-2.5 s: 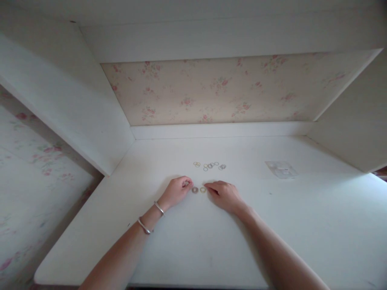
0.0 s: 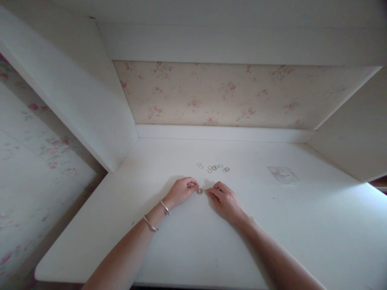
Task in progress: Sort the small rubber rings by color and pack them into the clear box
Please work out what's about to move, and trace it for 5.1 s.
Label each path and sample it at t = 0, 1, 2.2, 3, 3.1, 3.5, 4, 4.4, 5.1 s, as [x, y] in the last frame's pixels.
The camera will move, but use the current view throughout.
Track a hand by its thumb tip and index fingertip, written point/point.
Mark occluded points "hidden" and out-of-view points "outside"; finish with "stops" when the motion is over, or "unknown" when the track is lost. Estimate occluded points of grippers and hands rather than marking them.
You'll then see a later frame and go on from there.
yellow rubber ring: [200, 164] [199, 165] [209, 190] hidden hidden hidden hidden hidden hidden
yellow rubber ring: [210, 168] [210, 168] [210, 168] [210, 168] [210, 168] [209, 167] [208, 166] [210, 176] [206, 191]
left hand: [198, 186]/[198, 187] [200, 166]/[200, 165] [211, 185]/[210, 188] [197, 180]/[197, 182] [197, 182]/[197, 184] [197, 185]/[198, 187] stops
right hand: [211, 192]/[206, 193] [218, 187]/[214, 189] [222, 183]/[218, 184] [221, 176]/[217, 177] [220, 172]/[216, 172] [210, 167]/[210, 169] [209, 165]/[209, 167] [213, 176]/[211, 178] [211, 192]/[207, 193]

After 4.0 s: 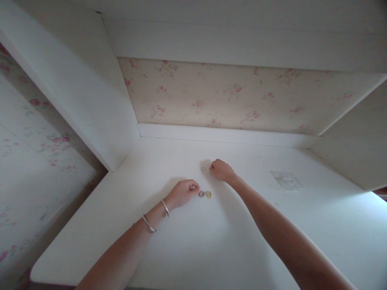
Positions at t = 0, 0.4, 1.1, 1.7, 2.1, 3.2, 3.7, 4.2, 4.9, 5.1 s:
yellow rubber ring: [210, 168] [213, 179] [208, 194] hidden hidden hidden hidden hidden hidden hidden
blue rubber ring: [212, 173] [212, 173] [212, 173] [212, 173] [212, 173] [216, 193] stops
blue rubber ring: hidden hidden [219, 169] [219, 169] [219, 169] [219, 169] [219, 169] [221, 168] [221, 173] [220, 184]
left hand: [199, 189]/[200, 191] [200, 188]/[200, 190] [200, 187]/[201, 190] [200, 188]/[201, 189] [200, 188]/[200, 190] [200, 188]/[200, 190] [209, 179]/[208, 179] [224, 171]/[221, 170] [223, 176]/[221, 177] [223, 186]/[221, 188]
right hand: [212, 168]/[211, 169] [216, 180]/[213, 181] [213, 196]/[209, 196] [217, 191]/[215, 191] [217, 178]/[214, 178] [220, 192]/[217, 193] [229, 191]/[225, 191] [235, 188]/[230, 188] stops

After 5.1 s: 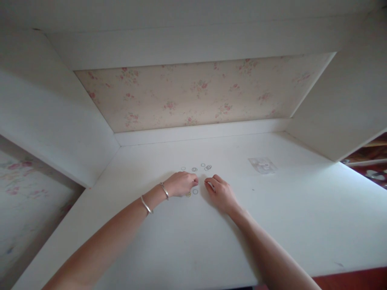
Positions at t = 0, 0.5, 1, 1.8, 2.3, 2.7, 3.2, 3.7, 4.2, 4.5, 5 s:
blue rubber ring: [197, 181] [195, 192] hidden hidden hidden hidden hidden hidden hidden hidden hidden
blue rubber ring: [203, 164] [203, 164] [203, 164] [202, 165] [193, 192] hidden hidden hidden hidden hidden hidden
blue rubber ring: [209, 168] [209, 168] [209, 168] [209, 168] [209, 168] [209, 168] [209, 168] [212, 166] [213, 165] [210, 160] [194, 189]
left hand: [198, 183]/[197, 185] [194, 191]/[195, 195] [176, 182]/[177, 183] [174, 188]/[176, 189] stops
right hand: [208, 183]/[205, 184] [207, 184]/[204, 184] [206, 173]/[204, 174] [200, 165]/[200, 168] [196, 193]/[194, 196] [200, 187]/[198, 189] [213, 164]/[212, 164] [213, 166]/[214, 169] [215, 165]/[216, 168] [211, 160]/[212, 161] [197, 187]/[198, 190]

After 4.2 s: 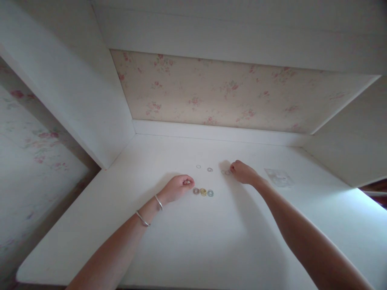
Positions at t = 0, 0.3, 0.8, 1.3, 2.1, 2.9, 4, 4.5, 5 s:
blue rubber ring: [230, 168] [229, 163] [212, 189] hidden hidden hidden hidden hidden hidden
blue rubber ring: [210, 169] [210, 169] [210, 169] [210, 169] [210, 169] [210, 169] [212, 170] [212, 192] hidden
left hand: [195, 184]/[195, 185] [195, 183]/[195, 184] [194, 184]/[195, 185] [194, 183]/[195, 185] [195, 183]/[195, 184] [196, 182]/[196, 183] [216, 172]/[215, 173] [216, 193]/[217, 196] [206, 187]/[206, 190]
right hand: [232, 169]/[232, 172] [232, 162]/[231, 164] [217, 187]/[216, 191] [222, 180]/[221, 182] [230, 178]/[228, 181] [224, 189]/[221, 190] [230, 188]/[225, 186] [229, 186]/[224, 187] [226, 177]/[223, 173]

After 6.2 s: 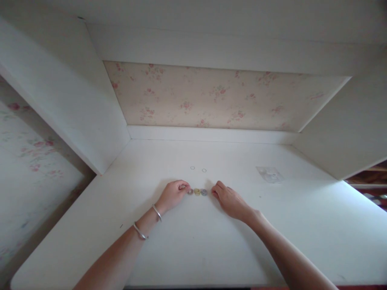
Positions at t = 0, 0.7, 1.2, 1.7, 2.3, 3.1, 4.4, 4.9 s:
clear compartment box: [270, 175] [270, 175] [270, 175] [270, 175] [270, 175] [270, 175] [270, 175] [196, 171]
clear box lid: [270, 173] [270, 173] [270, 173] [270, 173] [270, 173] [270, 173] [270, 173] [196, 168]
green rubber ring: [193, 168] [194, 167] [195, 173] [213, 192] hidden hidden hidden hidden
left hand: [189, 187]/[191, 189] [195, 170]/[193, 169] [197, 172]/[197, 174] [215, 189]/[214, 192] [192, 181]/[192, 184] [184, 184]/[185, 185] [184, 183]/[186, 185] [193, 183]/[185, 166]
right hand: [215, 192]/[213, 195] [223, 188]/[220, 190] [224, 187]/[220, 188] [225, 186]/[220, 187] [218, 182]/[215, 180] [209, 174]/[209, 177] [258, 173]/[268, 165] [200, 171]/[206, 161]

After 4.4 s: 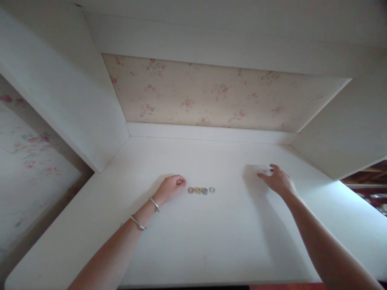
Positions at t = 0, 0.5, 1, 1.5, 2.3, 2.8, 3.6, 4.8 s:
clear compartment box: [268, 172] [196, 169] [194, 171] [193, 171] [196, 172] stops
clear box lid: [268, 171] [196, 167] [194, 169] [194, 169] [224, 167] [229, 174] stops
left hand: [185, 182]/[187, 183] [194, 182]/[186, 165] [198, 178]/[194, 166] [198, 178]/[192, 165] [197, 181]/[192, 164] [194, 181]/[188, 162] [187, 160]/[188, 158] [193, 190]/[194, 192]
right hand: [258, 172]/[268, 165] [201, 170]/[207, 160] [197, 172]/[198, 168] [197, 172]/[195, 171] [237, 167]/[233, 172] [238, 172]/[236, 174] [150, 218]/[145, 210] [207, 180]/[205, 186]

